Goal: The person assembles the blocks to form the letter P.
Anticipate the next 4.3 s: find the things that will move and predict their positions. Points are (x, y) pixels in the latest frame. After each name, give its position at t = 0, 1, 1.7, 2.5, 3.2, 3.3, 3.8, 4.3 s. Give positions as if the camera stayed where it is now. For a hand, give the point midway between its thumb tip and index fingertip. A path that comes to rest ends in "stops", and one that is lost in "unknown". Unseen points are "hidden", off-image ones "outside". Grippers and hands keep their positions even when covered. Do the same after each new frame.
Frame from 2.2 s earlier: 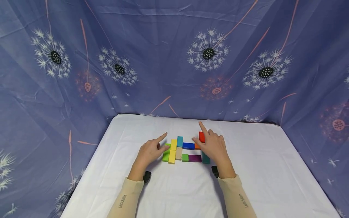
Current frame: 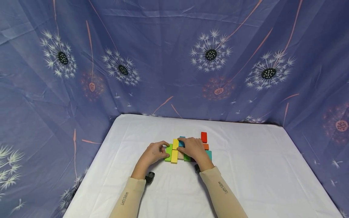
yellow block: (176, 144) (176, 142) (175, 136) (171, 139) stops
right hand: (177, 145) (177, 143) (175, 137) (172, 140) (174, 139) (176, 139) (182, 141) (183, 143)

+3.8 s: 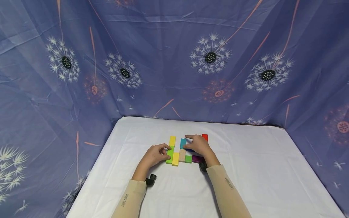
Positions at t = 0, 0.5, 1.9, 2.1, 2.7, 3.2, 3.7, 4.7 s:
teal-blue block: (183, 144) (183, 143) (182, 136) (180, 134) (178, 130) (176, 131) stops
right hand: (183, 143) (184, 144) (182, 137) (181, 134) (179, 131) (176, 132) stops

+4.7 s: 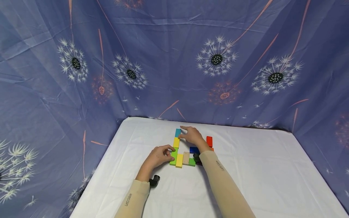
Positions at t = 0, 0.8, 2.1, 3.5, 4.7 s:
plain wooden block: (186, 158) (186, 158) (186, 158) (186, 157) (176, 159)
right hand: (179, 132) (190, 133) (187, 155) (187, 159) (177, 161)

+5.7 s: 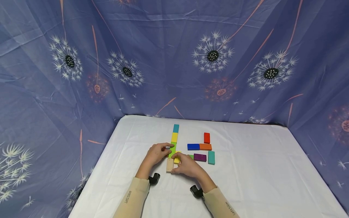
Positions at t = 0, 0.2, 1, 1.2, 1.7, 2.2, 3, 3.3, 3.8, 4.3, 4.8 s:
yellow block: (177, 159) (177, 159) (177, 159) (177, 159) (177, 159) (178, 157) (175, 159) (174, 162) (173, 169) (172, 173) (170, 177)
right hand: (171, 167) (171, 168) (171, 165) (173, 161) (178, 158) (179, 160) (177, 161) (175, 164) (175, 171) (173, 176) (170, 180)

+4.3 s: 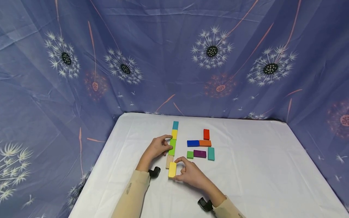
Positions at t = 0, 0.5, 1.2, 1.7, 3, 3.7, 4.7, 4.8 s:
yellow block: (172, 170) (170, 174) stops
right hand: (173, 173) (170, 177) (169, 180) (169, 180) (194, 151) (200, 144) stops

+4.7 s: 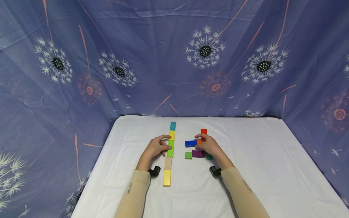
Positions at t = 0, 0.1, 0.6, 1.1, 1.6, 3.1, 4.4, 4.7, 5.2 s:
dark blue block: (191, 144) (191, 144) (191, 144) (191, 144) (191, 143) (186, 132) (182, 126) stops
right hand: (195, 143) (195, 143) (196, 145) (196, 146) (195, 145) (191, 133) (185, 127) stops

